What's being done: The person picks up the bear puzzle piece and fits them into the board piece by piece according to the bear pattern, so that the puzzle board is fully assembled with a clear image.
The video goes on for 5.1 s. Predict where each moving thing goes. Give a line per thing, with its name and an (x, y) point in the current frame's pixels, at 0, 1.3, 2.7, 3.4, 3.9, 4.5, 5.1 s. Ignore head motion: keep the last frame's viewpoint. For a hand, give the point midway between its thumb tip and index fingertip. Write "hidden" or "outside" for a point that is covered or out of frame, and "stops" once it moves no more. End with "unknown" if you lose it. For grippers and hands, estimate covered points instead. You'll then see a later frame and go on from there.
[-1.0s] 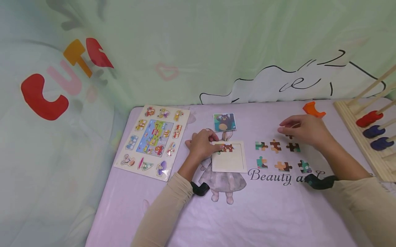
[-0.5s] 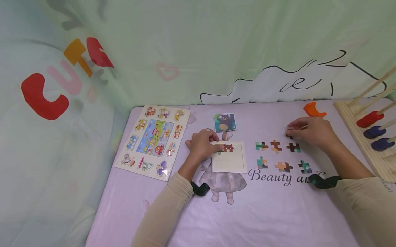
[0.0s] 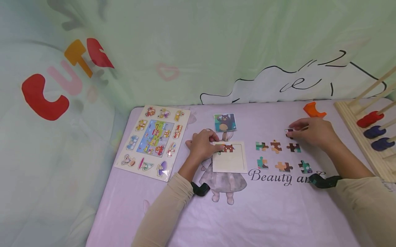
dark purple corner jigsaw piece: (289, 131) (290, 130) (276, 135) (260, 139) (252, 143) (243, 146) (238, 147)
right hand: (297, 131) (297, 131) (284, 132) (270, 137) (262, 140) (254, 143) (249, 145)

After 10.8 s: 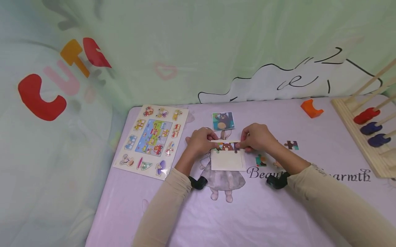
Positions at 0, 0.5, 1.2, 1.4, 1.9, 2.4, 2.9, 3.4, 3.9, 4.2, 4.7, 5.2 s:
right hand: (249, 145) (249, 144) (254, 142) (256, 138) (265, 136) (269, 139) stops

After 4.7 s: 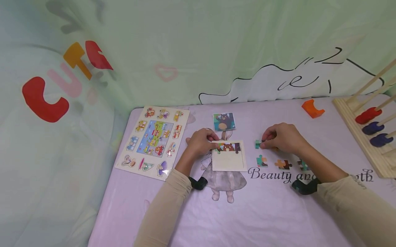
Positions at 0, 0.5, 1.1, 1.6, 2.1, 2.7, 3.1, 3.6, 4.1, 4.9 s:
green edge jigsaw piece: (260, 144) (256, 143) (245, 146) (238, 147) (230, 149) (223, 152) (222, 155) stops
right hand: (271, 144) (269, 142) (256, 144) (249, 145) (243, 147) (236, 151) (235, 152) stops

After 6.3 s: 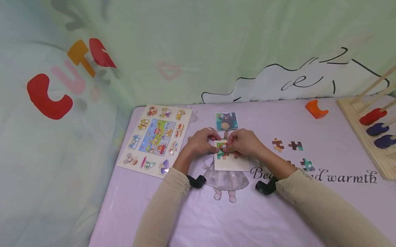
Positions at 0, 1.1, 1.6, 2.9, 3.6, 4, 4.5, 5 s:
right hand: (236, 149) (235, 149) (235, 148) (237, 149) (237, 150) (241, 148) (254, 140) (268, 139)

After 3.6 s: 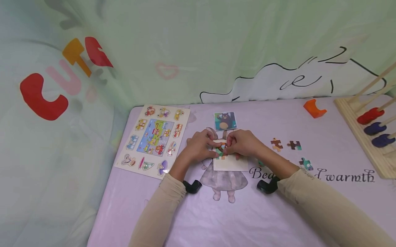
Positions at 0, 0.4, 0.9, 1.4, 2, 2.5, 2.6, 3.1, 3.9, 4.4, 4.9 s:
right hand: (236, 150) (240, 147) (253, 140) (267, 139) (281, 139) (284, 141) (284, 141) (285, 143) (286, 143) (286, 142) (286, 140)

